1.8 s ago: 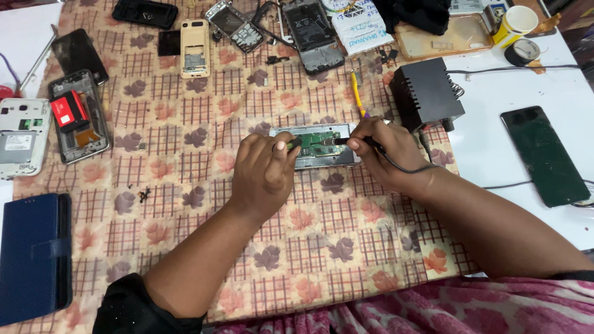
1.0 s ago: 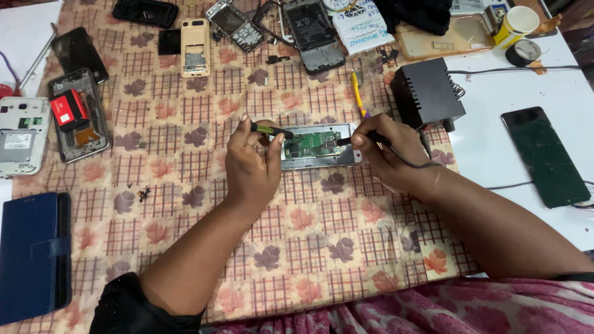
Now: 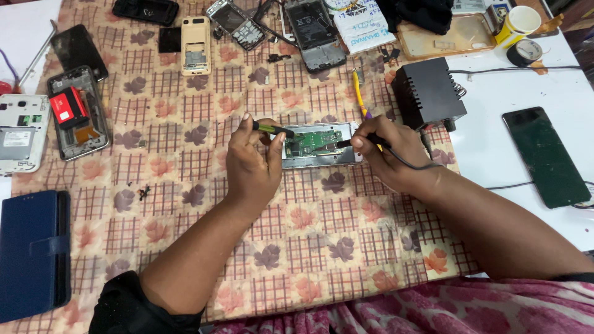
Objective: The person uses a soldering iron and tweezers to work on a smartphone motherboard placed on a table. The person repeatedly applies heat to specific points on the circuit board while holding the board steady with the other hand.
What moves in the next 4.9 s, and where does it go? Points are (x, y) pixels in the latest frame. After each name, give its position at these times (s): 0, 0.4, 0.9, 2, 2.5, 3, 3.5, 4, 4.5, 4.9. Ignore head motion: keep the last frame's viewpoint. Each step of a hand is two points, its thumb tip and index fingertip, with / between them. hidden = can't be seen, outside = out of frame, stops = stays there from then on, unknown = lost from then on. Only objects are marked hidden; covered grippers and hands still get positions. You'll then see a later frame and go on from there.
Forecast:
left hand: (279, 138)/(250, 119) (278, 137)/(250, 118) (279, 138)/(250, 118) (284, 140)/(260, 119) (283, 140)/(258, 119) (283, 140)/(259, 121) (283, 141)/(267, 124) (283, 141)/(258, 120) stops

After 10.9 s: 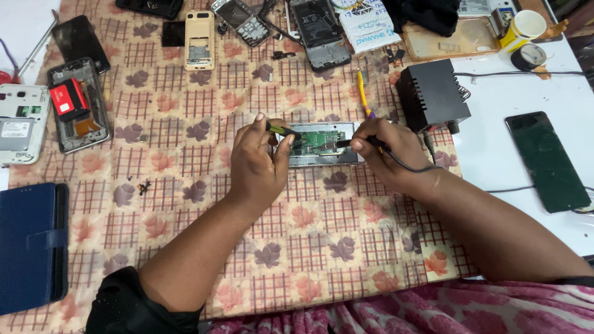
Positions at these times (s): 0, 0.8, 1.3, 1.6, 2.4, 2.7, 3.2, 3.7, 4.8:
right hand: (353, 144)/(363, 138) (354, 143)/(364, 136) (356, 140)/(365, 134) (354, 141)/(364, 134) (349, 156)/(358, 150) (350, 155)/(360, 148) (352, 153)/(360, 147) (352, 153)/(361, 147) (368, 135)/(372, 131)

